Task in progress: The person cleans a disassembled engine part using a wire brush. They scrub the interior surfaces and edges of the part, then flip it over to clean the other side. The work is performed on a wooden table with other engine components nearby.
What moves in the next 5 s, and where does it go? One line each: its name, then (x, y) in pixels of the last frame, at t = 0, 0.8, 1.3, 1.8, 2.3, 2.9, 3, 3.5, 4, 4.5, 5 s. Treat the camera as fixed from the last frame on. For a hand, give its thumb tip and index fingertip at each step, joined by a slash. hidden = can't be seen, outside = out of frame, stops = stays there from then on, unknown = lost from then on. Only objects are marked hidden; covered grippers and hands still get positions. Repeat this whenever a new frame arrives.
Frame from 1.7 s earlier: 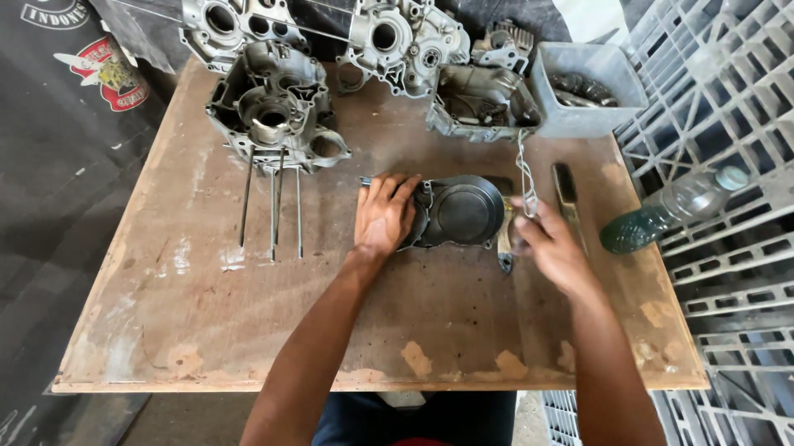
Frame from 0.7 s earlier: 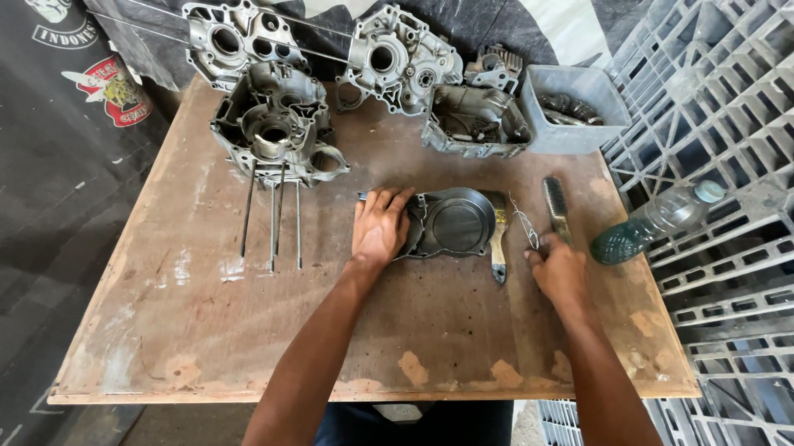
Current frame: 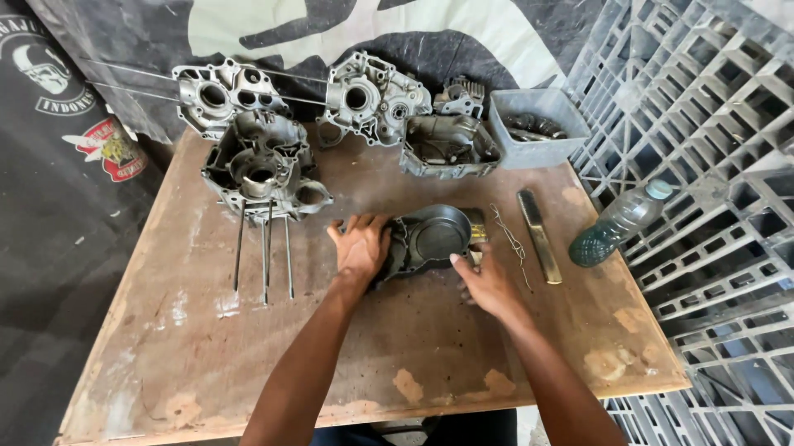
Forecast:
black engine side cover: (417, 243) (428, 264) (429, 252) (429, 248) (429, 247) (428, 246) (427, 245) (424, 248) (423, 250) (425, 250) (424, 260)
twisted metal wire tool: (514, 245) (514, 245) (514, 245) (514, 245) (514, 245) (514, 245) (514, 245) (519, 239) (519, 243) (521, 219) (490, 238)
left hand: (388, 233)/(388, 219) (406, 256)/(398, 240) (407, 250)/(395, 231) (406, 251)/(404, 211) (420, 236)/(415, 205) (442, 247)/(441, 238) (440, 243)/(440, 239) (431, 246)/(431, 248) (405, 224)/(424, 211) (395, 229)/(415, 209) (400, 236)/(413, 219)
right hand: (455, 259)/(473, 252) (453, 256)/(470, 231) (449, 240)/(458, 212) (450, 237)/(452, 199) (450, 236)/(455, 204) (448, 237)/(454, 208) (451, 239)/(455, 211) (511, 257)/(517, 237) (525, 252)/(524, 239) (513, 243)/(507, 228) (460, 252)/(463, 241)

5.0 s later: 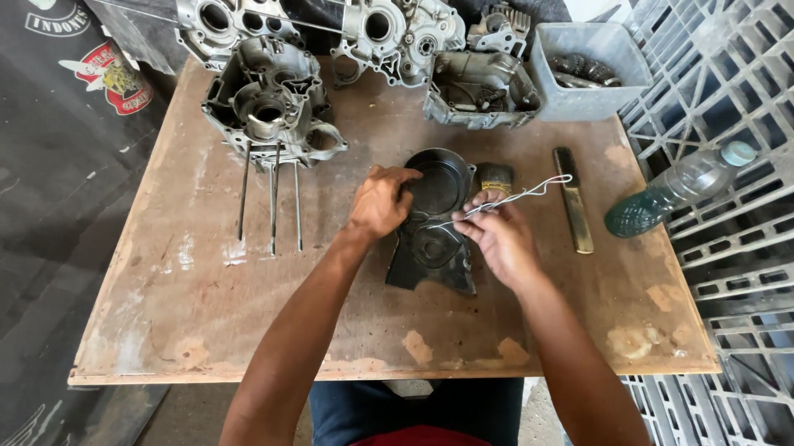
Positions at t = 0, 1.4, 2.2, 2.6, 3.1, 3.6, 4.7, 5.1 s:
twisted metal wire tool: (509, 198) (479, 226) (469, 232) (483, 244) (480, 240) (487, 240) (482, 243) (480, 249)
left hand: (408, 193)/(423, 175) (406, 184)/(436, 165) (437, 196)/(433, 155) (446, 216)/(439, 173) (442, 222)/(446, 178) (445, 221)/(429, 153) stops
right hand: (474, 213)/(477, 201) (435, 229)/(443, 222) (422, 230)/(423, 220) (434, 238)/(438, 233) (433, 234)/(441, 230) (441, 241)/(447, 236) (439, 238)/(446, 232) (440, 244)/(447, 240)

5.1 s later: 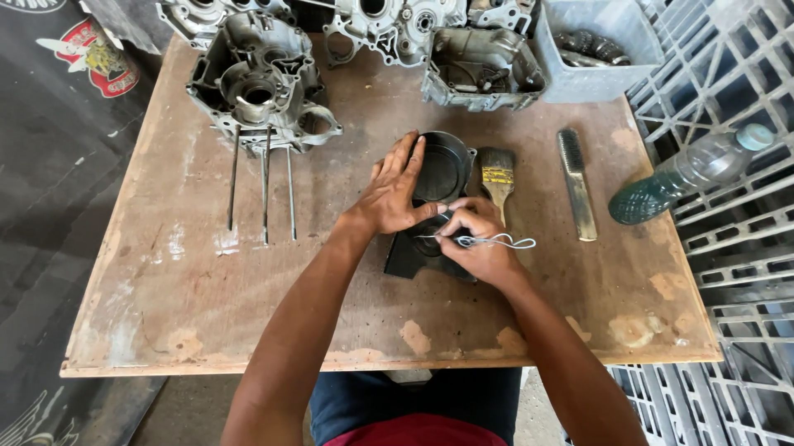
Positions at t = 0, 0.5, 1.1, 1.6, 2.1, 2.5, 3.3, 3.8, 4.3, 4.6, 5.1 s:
twisted metal wire tool: (480, 240) (492, 241) (493, 235) (490, 225) (496, 224) (492, 230) (497, 227) (510, 223) (504, 227) (502, 227) (513, 223)
right hand: (438, 235)/(446, 231) (455, 231)/(454, 234) (456, 238)/(458, 238) (454, 227)/(455, 228) (457, 231)/(457, 230) (458, 225)/(459, 230) (453, 224)/(456, 227) (470, 227)/(469, 230) stops

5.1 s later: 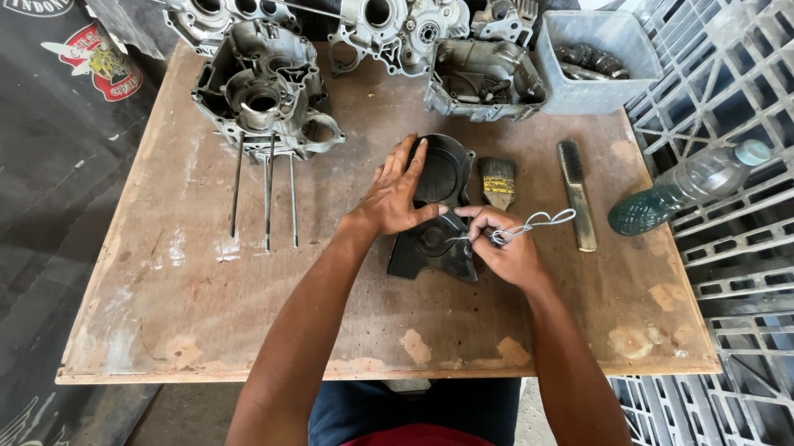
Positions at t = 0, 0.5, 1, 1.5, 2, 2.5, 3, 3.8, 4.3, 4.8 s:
twisted metal wire tool: (514, 232) (508, 233) (502, 234) (492, 241) (467, 237) (470, 230) (452, 218) (463, 232) (447, 241) (450, 253)
left hand: (444, 216)/(425, 142) (443, 217)/(426, 142) (442, 216)/(425, 141) (443, 215)/(425, 141) (441, 214)/(425, 141) (441, 211)/(424, 143) (434, 212)/(422, 140) (436, 210)/(421, 139) (439, 210)/(421, 141) (419, 185)/(410, 138)
right hand: (473, 237)/(474, 240) (473, 231)/(472, 237) (471, 239)/(470, 239) (458, 247)/(456, 243) (434, 235)/(436, 232) (438, 226)/(439, 223) (423, 223)/(425, 218) (430, 226)/(431, 225) (421, 229)/(425, 228) (421, 244)/(420, 229)

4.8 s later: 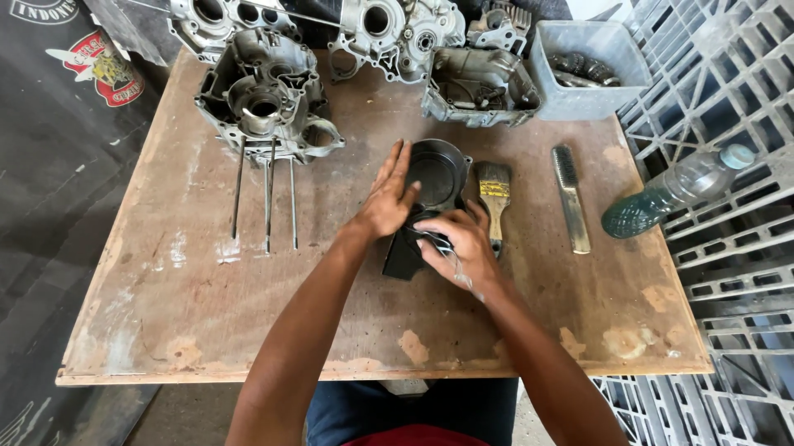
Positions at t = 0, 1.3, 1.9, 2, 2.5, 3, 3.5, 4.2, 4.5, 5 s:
twisted metal wire tool: (449, 254) (455, 224) (456, 228) (456, 231) (445, 243) (445, 236) (447, 234) (448, 242) stops
left hand: (418, 188)/(410, 141) (399, 182)/(397, 156) (396, 187)/(396, 159) (392, 192)/(392, 164) (388, 198)/(386, 169) stops
right hand: (420, 245)/(419, 230) (433, 212)/(441, 210) (424, 217)/(435, 213) (424, 221)/(434, 218) (416, 234)/(424, 229) stops

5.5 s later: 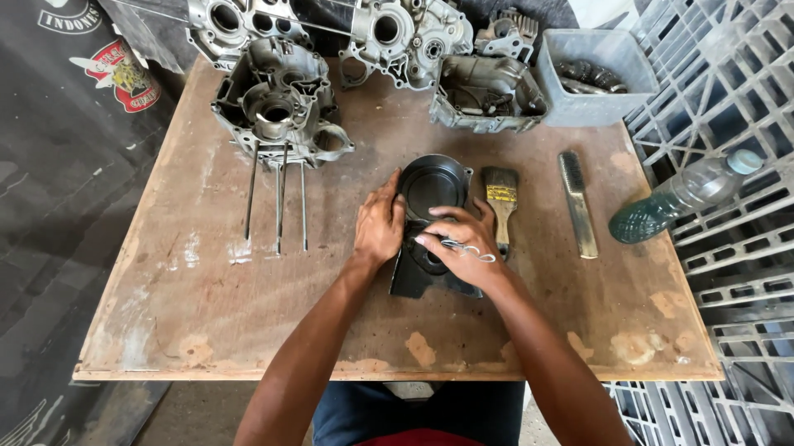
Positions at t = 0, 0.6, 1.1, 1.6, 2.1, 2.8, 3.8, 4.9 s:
twisted metal wire tool: (455, 245) (456, 239) (451, 234) (454, 236) (453, 229) (434, 217) (425, 205) (431, 200)
right hand: (421, 240)/(425, 238) (422, 241)/(428, 238) (421, 233)/(426, 232) (420, 236)/(424, 237) (422, 239)/(429, 238) (416, 229)/(420, 219) stops

